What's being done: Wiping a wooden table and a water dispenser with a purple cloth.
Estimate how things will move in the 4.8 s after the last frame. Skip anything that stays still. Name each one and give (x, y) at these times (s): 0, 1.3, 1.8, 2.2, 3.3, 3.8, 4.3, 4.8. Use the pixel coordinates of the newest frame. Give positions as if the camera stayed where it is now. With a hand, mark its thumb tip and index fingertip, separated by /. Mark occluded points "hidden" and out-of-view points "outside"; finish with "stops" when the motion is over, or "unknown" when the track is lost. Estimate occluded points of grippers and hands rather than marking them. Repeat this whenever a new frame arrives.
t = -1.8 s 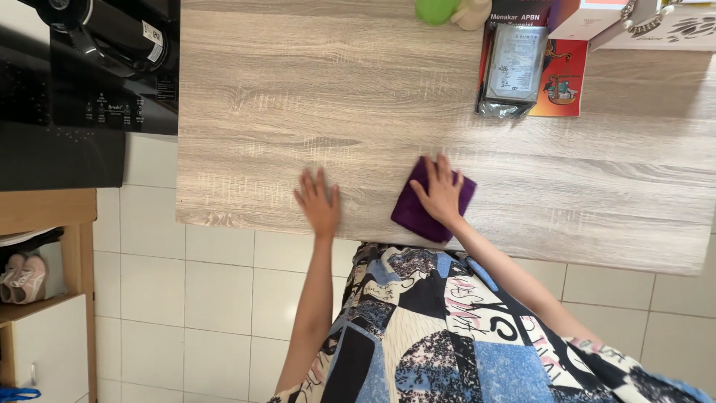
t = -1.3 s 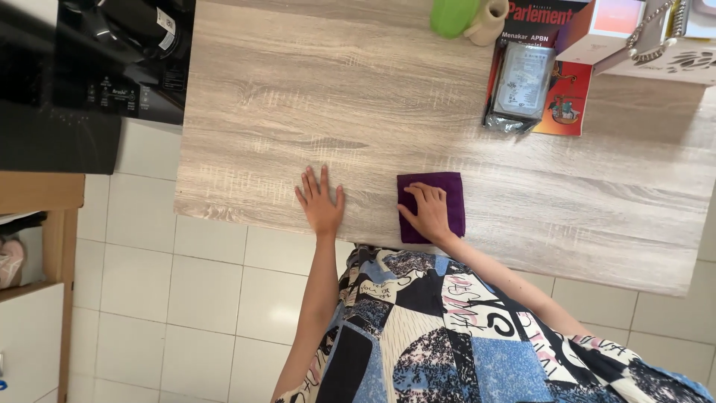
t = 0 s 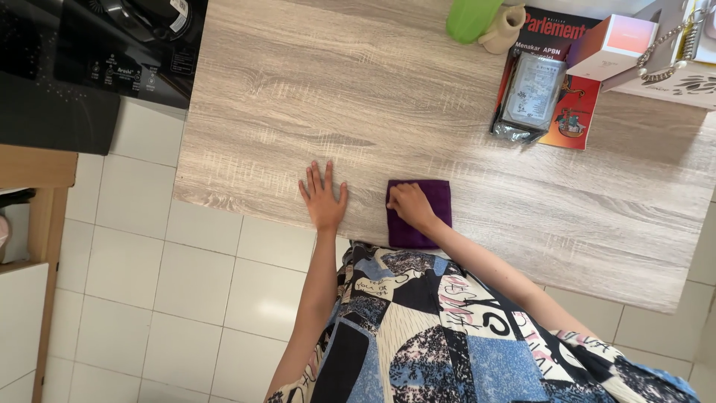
purple cloth: (420, 213) (413, 170) (410, 176) (408, 176) (430, 194) (433, 202) (422, 197) (411, 201)
right hand: (388, 207)/(393, 203) (411, 216)/(399, 197) (399, 211)/(396, 195) (395, 215)/(388, 196) (439, 213)/(434, 211) (419, 190)/(410, 180) (401, 212)/(396, 193) (386, 219)/(384, 199)

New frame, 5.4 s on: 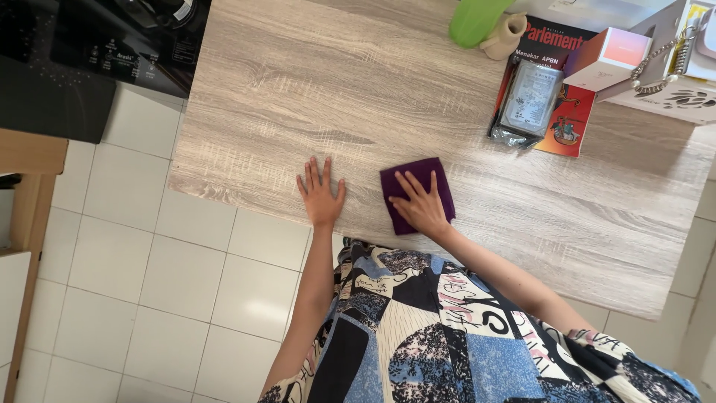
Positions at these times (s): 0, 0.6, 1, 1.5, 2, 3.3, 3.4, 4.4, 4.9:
purple cloth: (417, 196) (411, 196) (410, 196) (413, 190) (411, 194) (412, 194) (406, 192) (422, 198) (428, 121)
left hand: (343, 180)/(327, 157) (343, 179)/(327, 157) (343, 179)/(328, 157) (343, 180)/(328, 158) (343, 181)/(327, 158) (343, 180)/(328, 157) (342, 180)/(327, 157) (345, 182)/(328, 159) (321, 176)/(313, 155)
right hand: (392, 209)/(391, 202) (387, 215)/(387, 206) (387, 215)/(388, 209) (389, 201)/(395, 198) (388, 213)/(388, 207) (390, 214)/(386, 204) (385, 210)/(381, 201) (396, 220)/(395, 193) (394, 133)/(405, 106)

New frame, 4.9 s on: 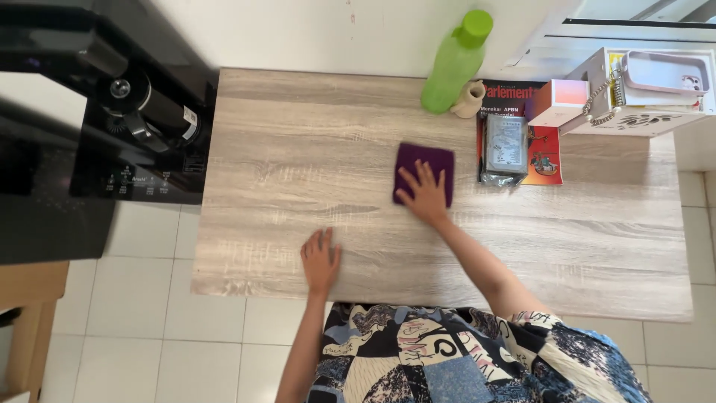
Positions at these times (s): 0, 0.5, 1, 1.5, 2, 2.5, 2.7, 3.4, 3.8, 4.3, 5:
purple cloth: (424, 176) (348, 223) (402, 152) (308, 184) (388, 150) (352, 102) (318, 93) (234, 170) (239, 133) (269, 88) (383, 127)
left hand: (338, 243)/(327, 226) (292, 220)/(279, 197) (292, 218)/(280, 195) (288, 216)/(280, 195) (289, 218)/(280, 196) stops
right hand: (396, 192)/(401, 167) (331, 255)/(326, 230) (373, 164)/(392, 136) (288, 210)/(289, 179) (363, 158)/(386, 134) (336, 107)/(344, 85) (302, 98)/(304, 75) (225, 204)/(206, 179) (229, 161)/(215, 142) (244, 99)/(251, 76) (362, 129)/(374, 108)

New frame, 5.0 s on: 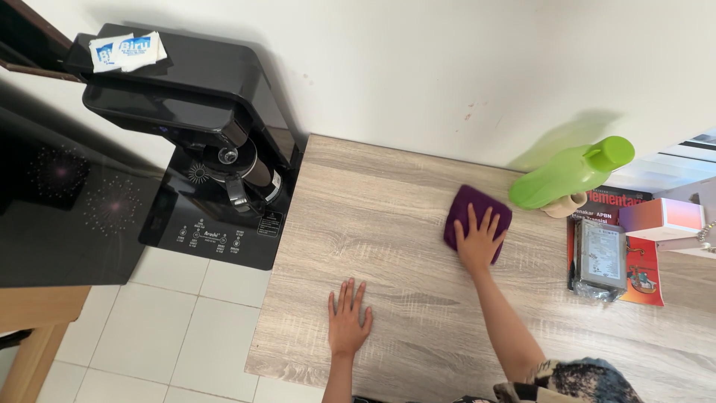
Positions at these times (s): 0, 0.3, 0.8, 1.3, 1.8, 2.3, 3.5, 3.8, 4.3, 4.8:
purple cloth: (478, 224) (433, 236) (359, 173) (334, 174) (315, 260) (321, 362) (440, 268) (457, 235) (402, 209) (341, 248)
left hand: (369, 307)/(362, 282) (370, 306)/(363, 280) (376, 307)/(368, 281) (378, 308)/(370, 282) (376, 323)/(366, 304) (323, 367)/(308, 353) (349, 298)/(332, 281) stops
right hand: (454, 222)/(469, 202) (413, 241)/(424, 218) (339, 186)/(341, 162) (314, 188)/(318, 161) (300, 284)/(295, 252) outside/(303, 373) (420, 287)/(423, 253) (429, 237)/(447, 213) (383, 226)/(385, 197) (328, 274)/(321, 245)

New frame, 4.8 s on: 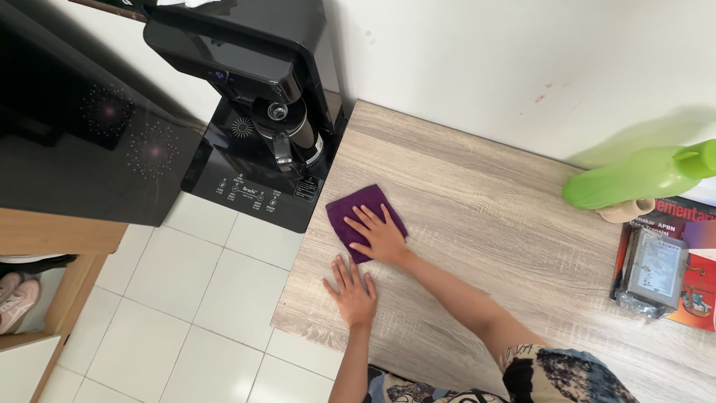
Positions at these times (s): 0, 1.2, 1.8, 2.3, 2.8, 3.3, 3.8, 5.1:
purple cloth: (366, 223) (399, 135) (507, 179) (515, 240) (523, 301) (565, 245) (560, 264) (543, 340)
right hand: (350, 247)/(345, 218) (372, 139)/(378, 118) (484, 168)/(501, 153) (488, 234)/(505, 216) (502, 286)/(535, 271) (563, 222)/(599, 227) (558, 241)/(593, 242) (517, 315)/(566, 314)

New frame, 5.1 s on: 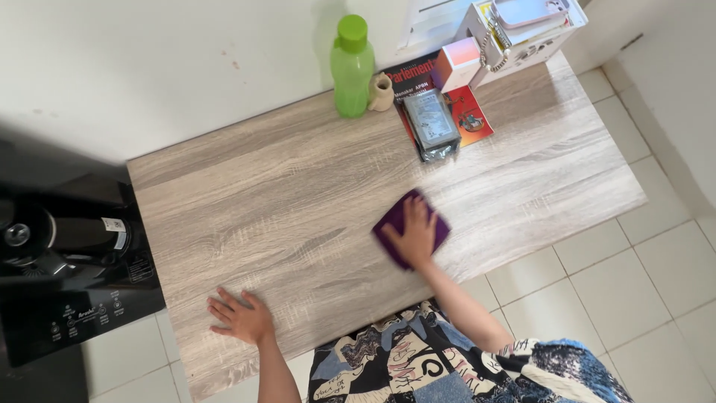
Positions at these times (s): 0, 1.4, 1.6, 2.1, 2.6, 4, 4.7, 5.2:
purple cloth: (411, 228) (499, 169) (519, 154) (502, 123) (553, 111) (464, 235) (462, 230) (505, 176)
left hand: (243, 291)/(215, 288) (355, 227)/(326, 224) (359, 224)/(330, 220) (359, 224)/(331, 219) (359, 225)/(330, 220) (364, 245)/(340, 231) (366, 255)/(348, 238) (368, 255)/(351, 237)
right hand: (382, 227)/(411, 197) (477, 161)/(501, 139) (497, 148)/(510, 125) (484, 132)/(472, 110) (531, 109)/(538, 83) (438, 243)/(436, 217) (435, 228)/(439, 204) (481, 165)/(496, 146)

